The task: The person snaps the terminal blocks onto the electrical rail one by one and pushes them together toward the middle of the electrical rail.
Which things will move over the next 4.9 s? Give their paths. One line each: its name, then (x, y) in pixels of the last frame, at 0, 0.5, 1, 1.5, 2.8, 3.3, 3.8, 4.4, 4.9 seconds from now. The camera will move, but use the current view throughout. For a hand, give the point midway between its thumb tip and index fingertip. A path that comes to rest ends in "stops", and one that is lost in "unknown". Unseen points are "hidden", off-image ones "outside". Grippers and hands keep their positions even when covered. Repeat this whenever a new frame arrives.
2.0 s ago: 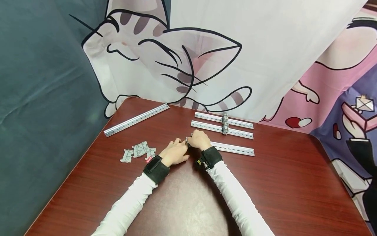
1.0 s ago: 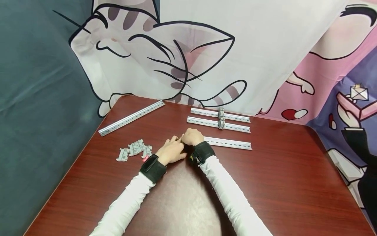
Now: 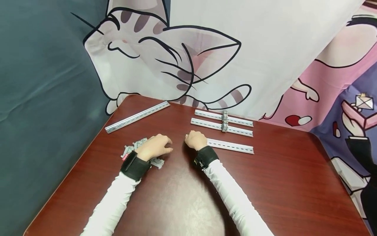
gray terminal block: (157, 163) (160, 163) (165, 163) (181, 156) (205, 146) (200, 139) (198, 138) (198, 137) hidden
left hand: (168, 150) (156, 166) (162, 165) (178, 157) (182, 143) (183, 146) (181, 148) stops
right hand: (184, 136) (188, 137) (194, 145) (188, 156) (202, 145) (196, 140) stops

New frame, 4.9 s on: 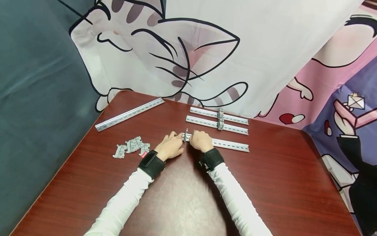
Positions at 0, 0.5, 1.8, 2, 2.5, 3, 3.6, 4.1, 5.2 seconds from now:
gray terminal block: (131, 146) (131, 146) (131, 146) (131, 146) (131, 144) (131, 143) (141, 136) (160, 134) (197, 149)
left hand: (177, 149) (178, 148) (164, 138) (152, 139) (136, 143) (128, 147) (137, 139) (157, 135) (195, 148)
right hand: (189, 138) (189, 138) (193, 142) (196, 141) (199, 140) (200, 140) (202, 138) (201, 138) (196, 149)

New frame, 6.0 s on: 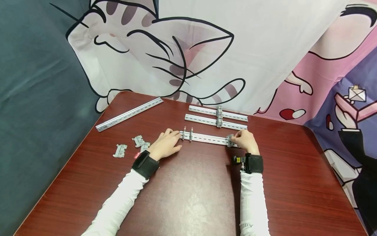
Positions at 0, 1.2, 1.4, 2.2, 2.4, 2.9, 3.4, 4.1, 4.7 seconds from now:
gray terminal block: (230, 140) (230, 139) (230, 139) (227, 139) (225, 139) (222, 139) stops
right hand: (229, 141) (227, 139) (227, 140) (223, 143) (220, 142) (217, 142) (216, 141) (192, 136) (186, 137)

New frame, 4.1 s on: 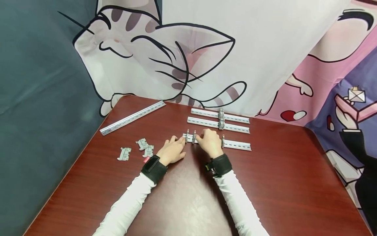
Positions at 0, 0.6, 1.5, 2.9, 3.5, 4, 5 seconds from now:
gray terminal block: (194, 136) (195, 135) (206, 137) (221, 139) stops
right hand: (195, 138) (190, 139) (202, 141) (217, 143) (199, 140) (182, 137) (187, 138)

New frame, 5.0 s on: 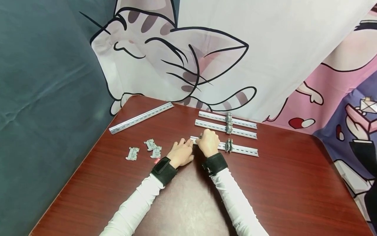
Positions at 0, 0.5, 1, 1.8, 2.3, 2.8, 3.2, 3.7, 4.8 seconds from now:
gray terminal block: (200, 138) (204, 138) (209, 138) (219, 140) (222, 141) (226, 142) (227, 142) (227, 144) (229, 139)
gray terminal block: (228, 146) (228, 146) (228, 146) hidden hidden hidden hidden (230, 144) (231, 138)
left hand: (188, 149) (189, 149) (189, 148) (189, 148) (189, 148) (189, 148) (189, 148) (187, 146) (165, 165)
right hand: (195, 140) (200, 141) (205, 142) (215, 143) (218, 144) (221, 144) (223, 144) (225, 146) (227, 141)

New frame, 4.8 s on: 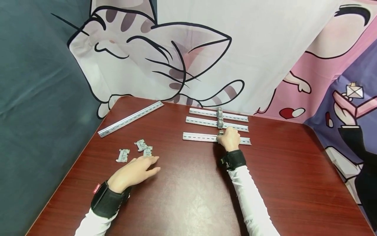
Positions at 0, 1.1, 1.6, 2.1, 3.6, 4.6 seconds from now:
slotted metal rail: (131, 119) (131, 119) (131, 119) (135, 123) (157, 136) (185, 145)
left hand: (154, 165) (129, 115) (137, 117) (138, 124) (157, 139) (187, 150)
right hand: (218, 137) (235, 139) (255, 150) stops

